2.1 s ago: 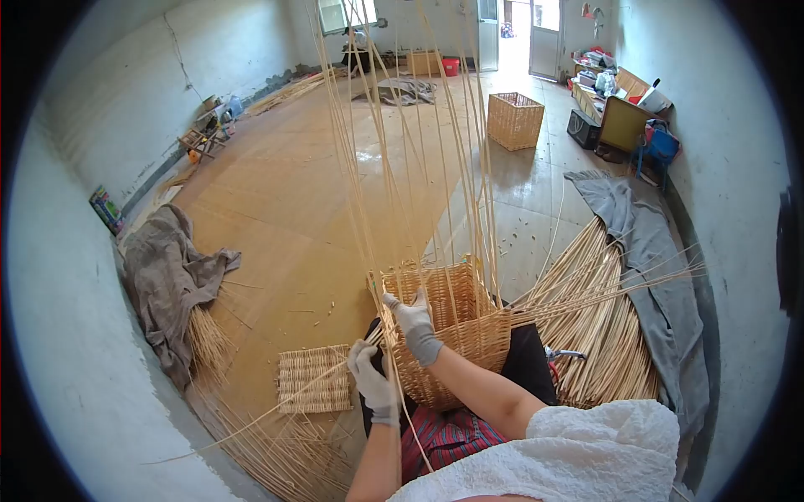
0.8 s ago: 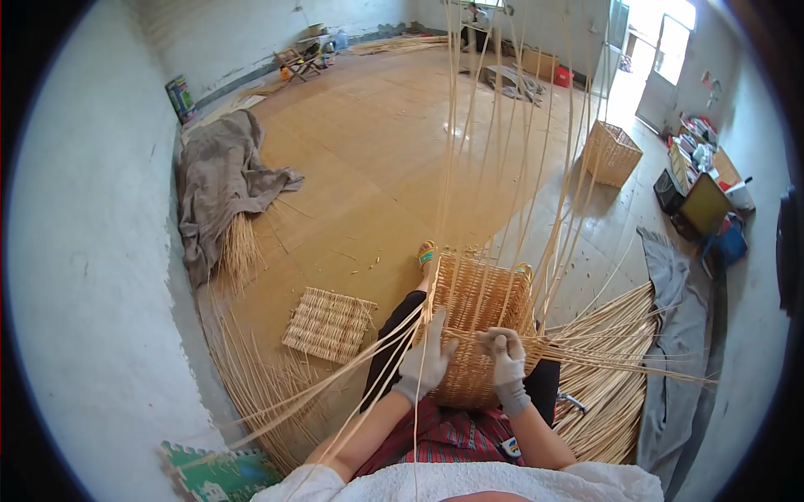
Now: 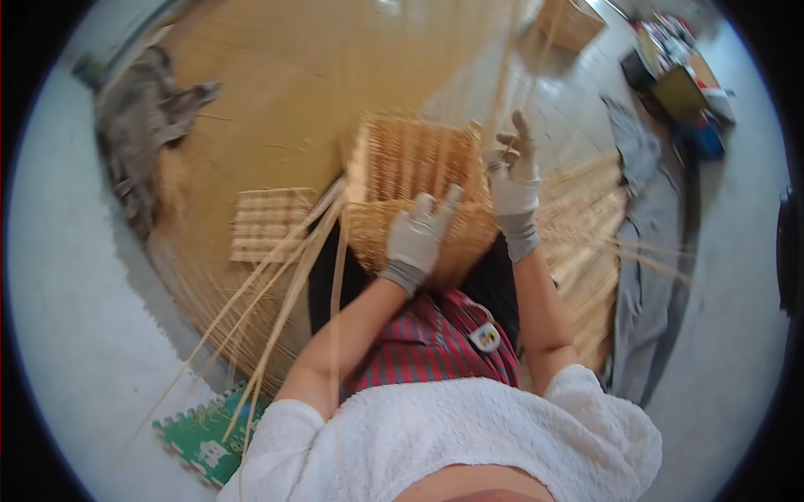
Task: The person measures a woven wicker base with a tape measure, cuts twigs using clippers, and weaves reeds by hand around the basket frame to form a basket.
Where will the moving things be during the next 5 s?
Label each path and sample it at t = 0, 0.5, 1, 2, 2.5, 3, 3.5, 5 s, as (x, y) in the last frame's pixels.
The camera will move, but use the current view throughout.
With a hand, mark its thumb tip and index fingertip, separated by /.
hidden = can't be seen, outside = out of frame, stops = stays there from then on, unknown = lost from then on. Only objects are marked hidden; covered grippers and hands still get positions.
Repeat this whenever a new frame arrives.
left hand: (434, 225)/(453, 191) (381, 232)/(376, 224) (333, 211)/(336, 191) (355, 182)/(349, 180) (413, 208)/(421, 167) (473, 198)/(488, 172) (371, 215)/(363, 202) (341, 161)/(343, 162)
right hand: (496, 163)/(509, 134) (469, 239)/(481, 212) (329, 293)/(325, 275) (463, 211)/(459, 201) (449, 131)/(455, 96) (526, 160)/(549, 141) (466, 218)/(465, 202) (312, 136)/(305, 135)

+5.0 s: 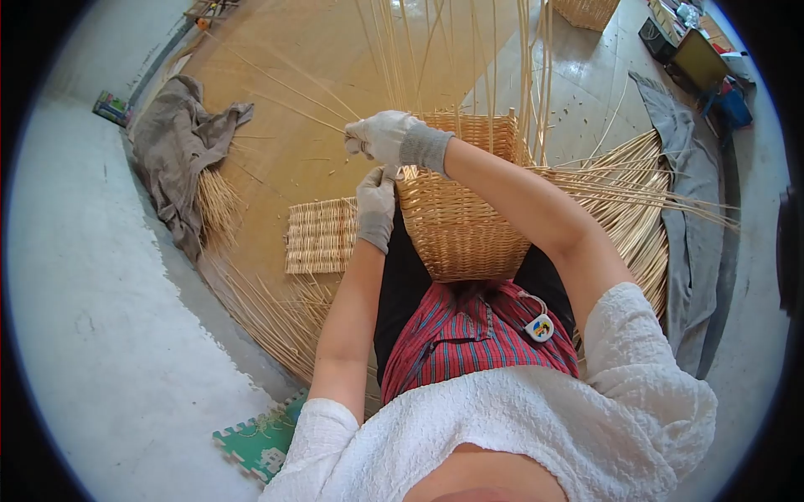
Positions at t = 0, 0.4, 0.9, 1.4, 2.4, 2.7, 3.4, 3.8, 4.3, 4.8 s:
unfinished wicker basket with long reeds: (462, 198) (475, 207) (478, 209) (464, 209) (446, 190) (434, 186) (424, 176) (450, 176) (456, 172) (472, 171)
left hand: (392, 168)/(394, 168) (416, 196)/(406, 182) (440, 171)/(437, 176) (487, 195)/(482, 154) (417, 142)/(398, 128) (417, 145)/(394, 127) (420, 147)/(400, 130) (414, 142)/(402, 133) (413, 133)/(402, 135) (474, 142)/(468, 111)
right hand: (362, 146)/(354, 145) (415, 178)/(407, 174) (484, 163)/(488, 148) (528, 151)/(526, 131) (404, 117)/(413, 95) (392, 117)/(400, 114) (397, 144)/(398, 140) (471, 135)/(468, 138) (494, 109)/(491, 103) (543, 123)/(539, 103)

